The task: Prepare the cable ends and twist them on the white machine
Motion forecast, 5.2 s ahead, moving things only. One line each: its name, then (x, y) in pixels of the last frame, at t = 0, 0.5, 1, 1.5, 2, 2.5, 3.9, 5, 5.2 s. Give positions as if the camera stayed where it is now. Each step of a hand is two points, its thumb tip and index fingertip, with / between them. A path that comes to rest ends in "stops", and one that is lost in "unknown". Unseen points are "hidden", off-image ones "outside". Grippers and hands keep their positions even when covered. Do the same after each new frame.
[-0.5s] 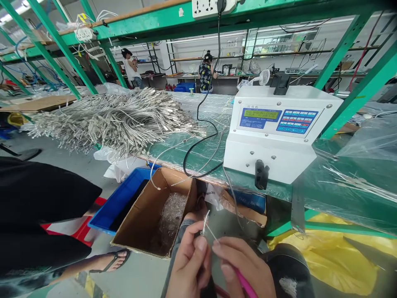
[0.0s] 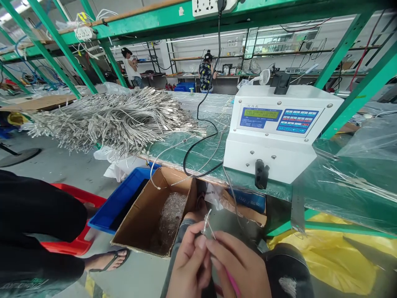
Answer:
grey cable with stripped end: (203, 232) (208, 227) (195, 228) (190, 223) (193, 224) (194, 226) (194, 226) (197, 227) (197, 226)
pink-handled metal pick: (228, 272) (234, 250) (277, 221) (226, 258) (225, 260) (236, 256) (228, 266) (231, 268) (232, 268)
left hand: (201, 234)/(208, 228) (207, 231)/(213, 231) (195, 227)/(201, 227) (189, 224)/(197, 212) (192, 227)/(200, 214) (193, 229)/(201, 215) stops
right hand: (217, 258)/(206, 242) (223, 238)/(214, 226) (261, 214)/(251, 204) (216, 249)/(206, 238) (214, 251)/(204, 238) (224, 245)/(213, 233) (218, 251)/(205, 238) (222, 257)/(211, 246) (223, 254)/(211, 243)

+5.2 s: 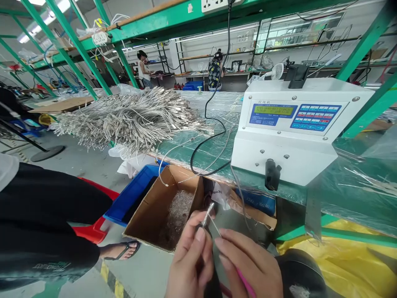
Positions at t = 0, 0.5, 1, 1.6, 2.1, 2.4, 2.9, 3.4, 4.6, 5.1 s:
grey cable with stripped end: (203, 224) (203, 224) (210, 230) (205, 229) (204, 228) (205, 228) (216, 237) (210, 231) (222, 248) (209, 232)
pink-handled metal pick: (239, 271) (236, 271) (247, 264) (242, 275) (239, 277) (240, 278) (252, 270) (251, 280) (297, 232) (245, 287)
left hand: (202, 226)/(208, 217) (201, 225)/(208, 216) (208, 231)/(217, 221) (204, 229)/(213, 221) (203, 228)/(212, 220) (203, 228)/(212, 219) (215, 238)/(223, 229) (208, 234)/(217, 224) (219, 244)/(227, 240) (209, 234)/(216, 226)
right hand: (230, 255)/(217, 243) (228, 254)/(215, 242) (232, 240)/(219, 230) (235, 260)/(222, 253) (231, 256)/(220, 250) (231, 260)/(219, 252) (238, 243)/(225, 232) (244, 263)/(231, 257) (280, 222)/(271, 211) (236, 271)/(225, 266)

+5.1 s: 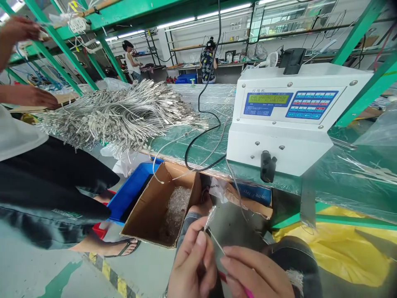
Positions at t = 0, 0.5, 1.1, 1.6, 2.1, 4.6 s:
grey cable with stripped end: (205, 229) (206, 230) (209, 237) (205, 231) (205, 231) (202, 234)
pink-handled metal pick: (242, 284) (243, 281) (276, 237) hidden hidden (241, 295)
left hand: (204, 232)/(212, 222) (207, 230)/(215, 221) (208, 237)/(217, 230) (205, 230)/(213, 224) (205, 231)/(213, 224) (201, 235)/(213, 230)
right hand: (233, 269)/(221, 263) (234, 261)/(222, 257) (262, 230)/(252, 218) unknown

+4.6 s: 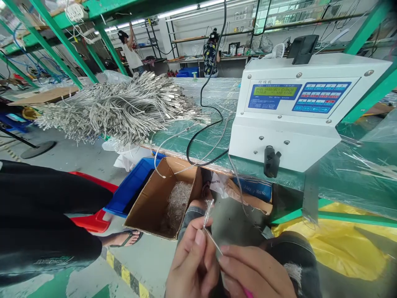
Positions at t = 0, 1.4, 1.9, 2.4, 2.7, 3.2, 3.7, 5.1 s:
grey cable with stripped end: (203, 227) (206, 233) (207, 233) (207, 233) (211, 237) (213, 240) (214, 242) (222, 237)
pink-handled metal pick: (242, 285) hidden (259, 288) (251, 287) (258, 276) (296, 240) (240, 252) (249, 237)
left hand: (202, 227)/(214, 223) (206, 233)/(217, 232) (205, 233)/(217, 234) (206, 234)/(217, 235) (208, 238)/(221, 241) unknown

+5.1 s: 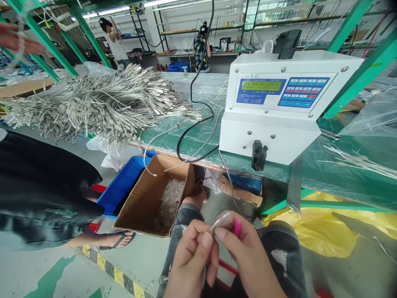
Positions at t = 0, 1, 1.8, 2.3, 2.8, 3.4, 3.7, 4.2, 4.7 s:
grey cable with stripped end: (211, 231) (217, 241) (215, 237) (208, 233) (205, 225) (205, 223) (214, 236) (216, 238) (218, 242)
pink-handled metal pick: (237, 229) (247, 230) (253, 231) (241, 232) (242, 229) (265, 235) (242, 232) (242, 235) (243, 239)
left hand: (208, 230)/(214, 241) (212, 240)/(215, 251) (210, 235)/(214, 244) (205, 233)/(208, 243) (200, 228)/(205, 235) (201, 225)/(206, 232) (210, 237)/(213, 247) (210, 237)/(213, 245) (209, 240)/(215, 244)
right hand: (213, 227)/(217, 233) (216, 236)/(220, 235) (236, 223)/(236, 234) (212, 234)/(210, 220) (214, 224)/(214, 232) (238, 220)/(235, 210) (211, 237)/(208, 220) (216, 234)/(213, 240) (218, 240)/(224, 251)

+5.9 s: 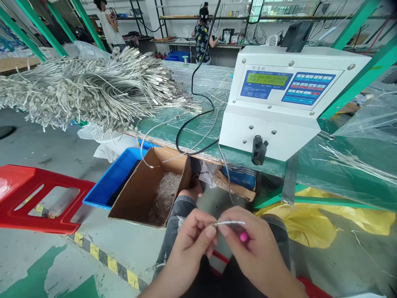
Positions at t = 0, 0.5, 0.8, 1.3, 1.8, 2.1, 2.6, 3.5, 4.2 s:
grey cable with stripped end: (215, 224) (219, 236) (218, 223) (219, 225) (220, 229) (220, 233) (220, 231) (216, 227) (210, 219)
pink-handled metal pick: (244, 237) (241, 229) (249, 233) (249, 229) (247, 243) (245, 249) (250, 237) (242, 245) (244, 241)
left hand: (212, 224)/(214, 229) (211, 233)/(222, 235) (214, 226)/(217, 227) (217, 229)/(221, 224) (215, 237)/(222, 224) (212, 237)/(223, 230) (221, 241)/(219, 220) (214, 228)/(222, 233) (212, 219)/(212, 228)
right hand: (223, 226)/(219, 233) (220, 236)/(222, 245) (222, 223)/(219, 223) (224, 220)/(223, 230) (228, 230)/(225, 235) (228, 234)/(223, 239) (226, 225)/(226, 236) (224, 229)/(221, 238) (226, 226)/(225, 236)

